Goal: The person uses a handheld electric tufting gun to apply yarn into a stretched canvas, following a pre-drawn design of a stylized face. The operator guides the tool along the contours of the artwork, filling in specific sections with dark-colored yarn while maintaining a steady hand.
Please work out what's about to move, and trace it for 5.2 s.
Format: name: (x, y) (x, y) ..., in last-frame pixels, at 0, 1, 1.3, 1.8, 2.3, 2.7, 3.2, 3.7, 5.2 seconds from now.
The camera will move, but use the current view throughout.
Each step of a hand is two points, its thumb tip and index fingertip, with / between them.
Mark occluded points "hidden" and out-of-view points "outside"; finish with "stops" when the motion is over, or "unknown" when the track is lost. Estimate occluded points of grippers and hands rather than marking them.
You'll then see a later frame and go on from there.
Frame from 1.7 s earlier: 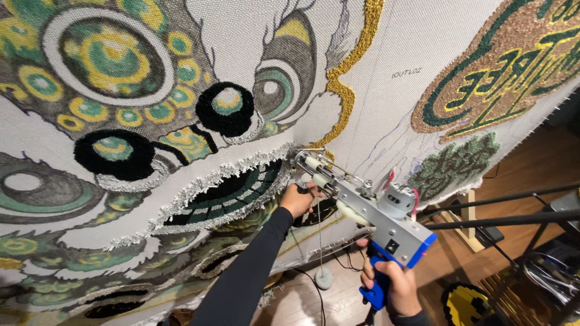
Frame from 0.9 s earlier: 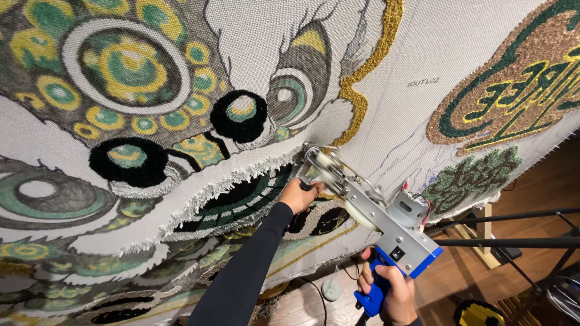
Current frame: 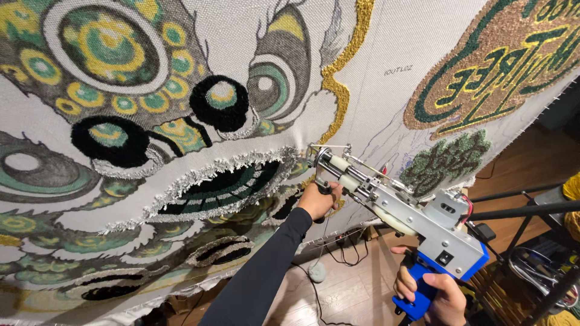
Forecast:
silver and blue tufting gun: (415, 220) (389, 217) (375, 213) (354, 205) (359, 204) (370, 204) (408, 210) (404, 220) (390, 212)
left hand: (339, 193)/(339, 191) (322, 199)/(323, 190) (316, 190)/(317, 186) (303, 179)/(302, 180) (305, 173)/(302, 178) (311, 177)/(310, 167) (336, 186)/(334, 188) (335, 197)/(330, 202) (325, 195)/(320, 200)
right hand: (430, 278)/(396, 250) (401, 266)/(373, 245) (383, 259)/(361, 237) (356, 252)/(347, 238) (359, 249)/(346, 236) (373, 249)/(355, 230) (404, 249)/(392, 240) (404, 261)/(390, 250) (392, 256)/(377, 246)

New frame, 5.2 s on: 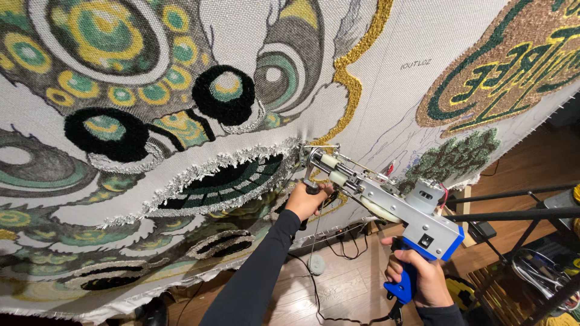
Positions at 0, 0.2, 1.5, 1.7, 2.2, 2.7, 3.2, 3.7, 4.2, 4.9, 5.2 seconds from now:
silver and blue tufting gun: (399, 209) (393, 206) (377, 195) (390, 201) (429, 214) (416, 221) (410, 219) (417, 220) (415, 219) (372, 201) (370, 198)
left hand: (332, 189)/(326, 194) (324, 186)/(323, 187) (313, 165)/(317, 169) (325, 172)/(324, 160) (350, 183)/(345, 188) (343, 193)/(343, 197) (338, 194)/(337, 196) (343, 196)/(338, 202) (340, 195)/(335, 200) (320, 172)/(318, 177) (313, 170)/(311, 175)
right hand: (400, 253)/(385, 242) (394, 249)/(380, 238) (373, 235)/(363, 223) (387, 239)/(379, 237) (430, 260)/(412, 243) (418, 264)/(399, 248) (410, 261)/(393, 247) (420, 264)/(401, 249) (416, 261)/(398, 248) (371, 241)/(360, 230) (363, 239)/(357, 236)

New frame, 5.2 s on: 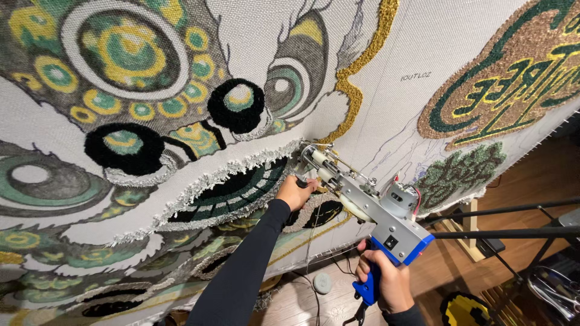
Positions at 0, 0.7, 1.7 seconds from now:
silver and blue tufting gun: (373, 211) (384, 207) (423, 226)
left hand: (317, 183)/(314, 188) (325, 178)/(323, 176) (350, 203)/(351, 200)
right hand: (368, 252)/(361, 249) (382, 248)/(369, 238) (431, 278)/(409, 260)

